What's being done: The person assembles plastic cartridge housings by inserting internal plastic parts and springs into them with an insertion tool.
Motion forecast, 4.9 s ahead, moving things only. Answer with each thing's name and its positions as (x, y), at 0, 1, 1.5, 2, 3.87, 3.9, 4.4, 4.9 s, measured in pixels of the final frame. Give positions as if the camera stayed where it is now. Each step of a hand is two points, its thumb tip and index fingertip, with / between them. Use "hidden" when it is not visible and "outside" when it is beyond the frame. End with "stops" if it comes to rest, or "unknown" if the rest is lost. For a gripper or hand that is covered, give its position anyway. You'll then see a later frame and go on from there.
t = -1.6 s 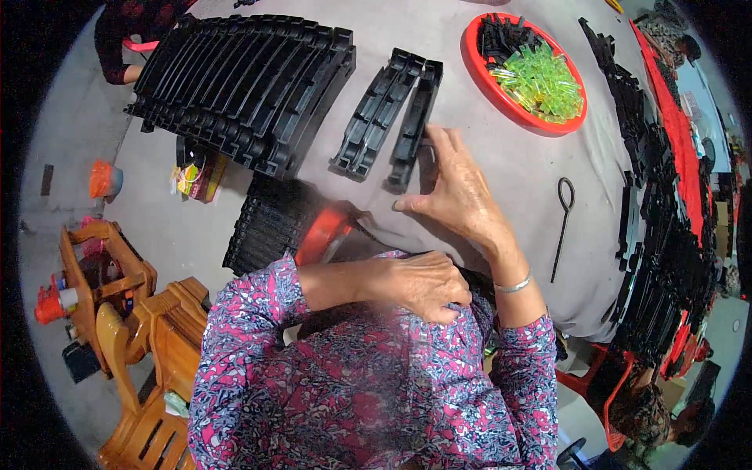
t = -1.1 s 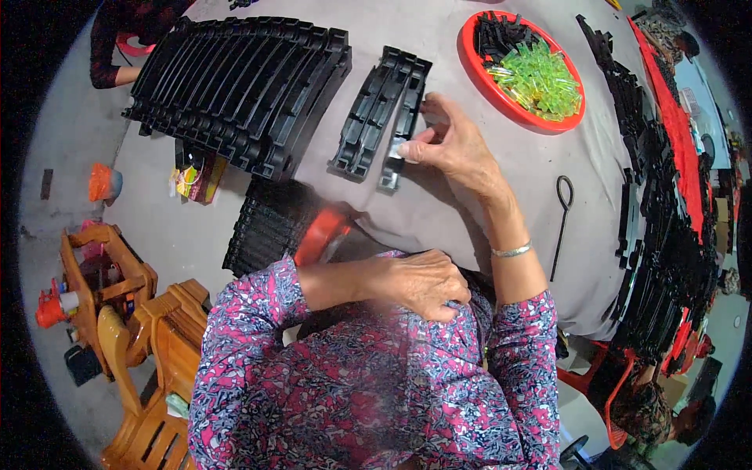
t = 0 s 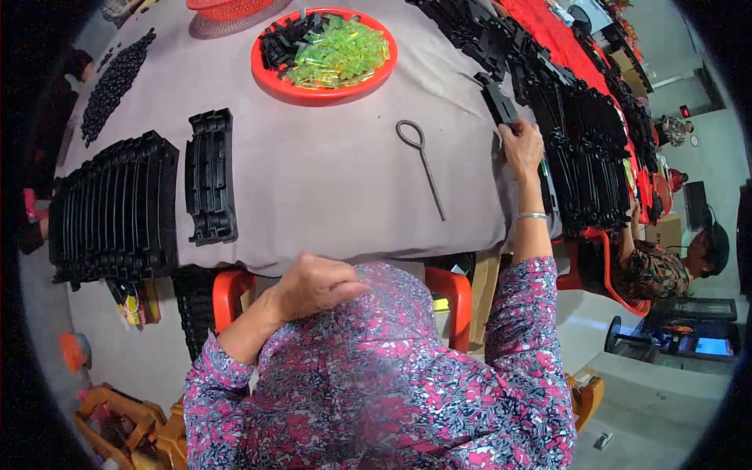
black plastic housing with slot: (499, 106) (362, 200) (349, 209) (358, 200) (370, 206) stops
left hand: (363, 289)/(349, 288) (340, 224)/(309, 168) (326, 219)/(323, 193) (354, 216)/(355, 187) (323, 210)/(323, 185) stops
right hand: (504, 124)/(515, 117) (414, 194)/(407, 190) (413, 175)/(415, 184) (414, 153)/(413, 155) (369, 159)/(368, 160) stops

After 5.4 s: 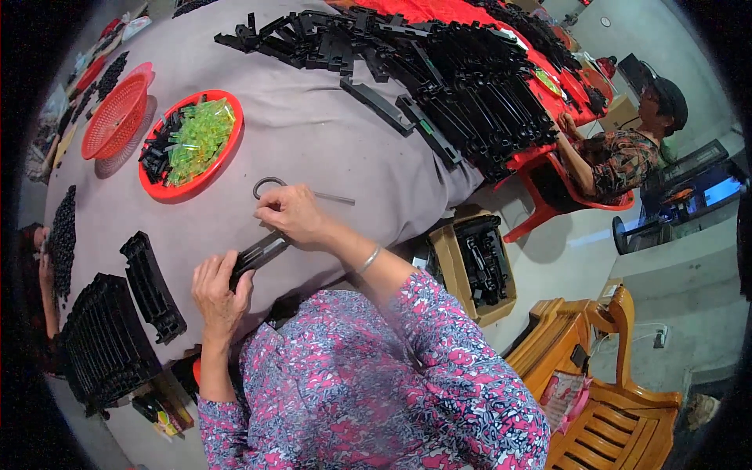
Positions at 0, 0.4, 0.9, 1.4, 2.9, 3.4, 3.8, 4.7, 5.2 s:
red bowl of green and black parts: (190, 143) (190, 143) (190, 143) (190, 143) (281, 105) (394, 94) (389, 113) (373, 123) (372, 125)
right hand: (258, 213)/(264, 213) (261, 214)/(265, 214) (271, 206)/(274, 209) (272, 204)/(274, 205) (340, 114)/(344, 123) (432, 129)/(425, 133) (430, 147)/(422, 153) (414, 157)/(409, 159) (412, 158)/(407, 159)

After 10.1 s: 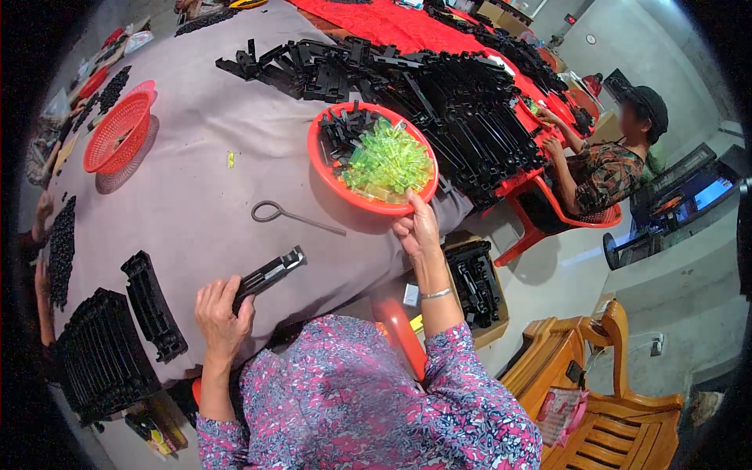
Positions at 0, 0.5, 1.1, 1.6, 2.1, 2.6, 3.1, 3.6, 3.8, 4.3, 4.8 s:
red bowl of green and black parts: (372, 157) (374, 158) (365, 158) (277, 147) (192, 161) (178, 159) (181, 169) stops
small translucent green insert: (230, 159) (230, 159) (230, 159) (230, 159) (230, 159) (230, 159) hidden hidden hidden (273, 157) (320, 166)
left hand: (247, 297)/(236, 278) (247, 296)/(236, 276) (253, 298)/(243, 278) (258, 297)/(247, 276) (261, 297)/(249, 277) (262, 297)/(251, 278) (261, 298)/(250, 277) (250, 299)/(240, 279) stops
right hand: (411, 190)/(403, 193) (412, 189)/(405, 190) (411, 184)/(406, 185) (336, 153)/(336, 160) (237, 155)/(241, 163) (207, 158)/(212, 166) (223, 166)/(226, 170) (233, 158)/(234, 148) (236, 158)/(236, 149) (281, 164)/(278, 161) (325, 174)/(318, 170)

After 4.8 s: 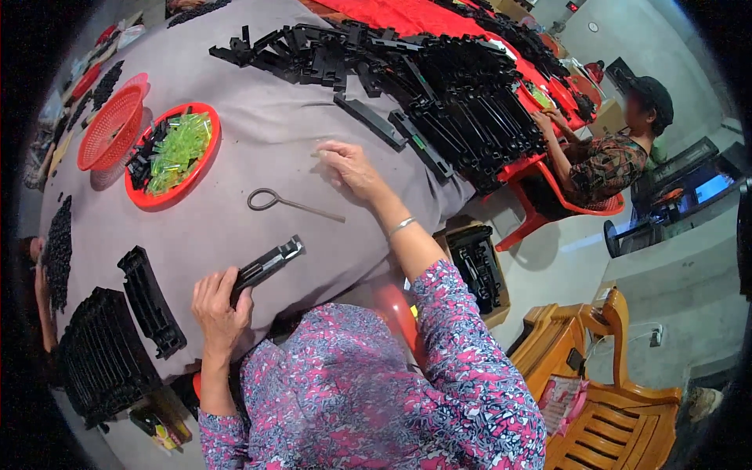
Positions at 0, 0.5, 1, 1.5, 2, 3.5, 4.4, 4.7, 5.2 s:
small translucent green insert: (316, 150) (316, 156) (253, 264) (237, 277) stops
left hand: (244, 290)/(233, 269) (257, 284)/(243, 262) (257, 288)/(242, 268) (257, 289)/(241, 269) (257, 289)/(243, 268) (253, 285)/(249, 272) (251, 289)/(244, 282) stops
right hand: (321, 158)/(314, 155) (334, 152)/(330, 148) (286, 245)/(276, 238) (273, 260)/(262, 255) (268, 259)/(264, 257) (273, 272)/(260, 263) (263, 279)/(254, 275) (269, 269)/(253, 264) (273, 267)/(256, 242)

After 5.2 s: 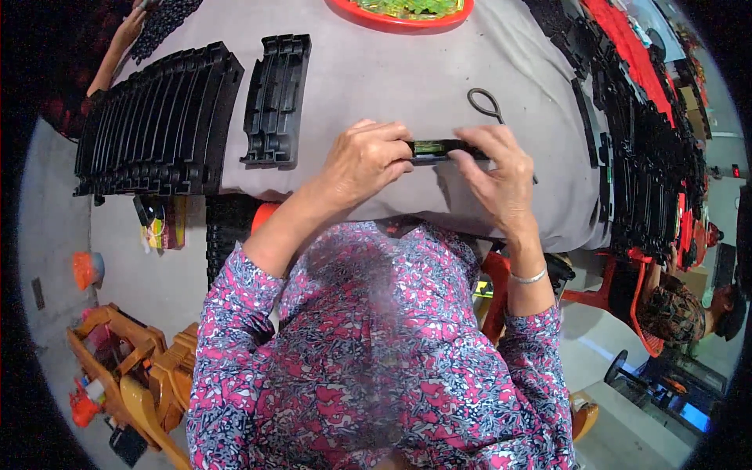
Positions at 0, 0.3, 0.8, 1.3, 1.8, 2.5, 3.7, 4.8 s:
black plastic housing with slot: (428, 149) (427, 159) (425, 157) (425, 159) (426, 159) (433, 166) (433, 168) (426, 166)
small translucent green insert: (428, 148) (428, 155) (426, 154) (424, 155) (426, 155) (433, 161) (433, 164) (426, 163)
small black plastic insert: hidden hidden hidden hidden hidden hidden (437, 9) (443, 157)
left hand: (406, 168)/(403, 156) (406, 175)/(402, 164) (399, 169)/(408, 148) (397, 165)/(408, 136) (403, 171)/(408, 146) (412, 178)/(418, 153) (411, 185)/(417, 161) (407, 181)/(418, 148)
right hand: (451, 167)/(456, 133) (455, 179)/(460, 144) (447, 177)/(453, 151) (444, 176)/(454, 151) (469, 151)/(469, 133) outside outside (460, 161)/(458, 161)

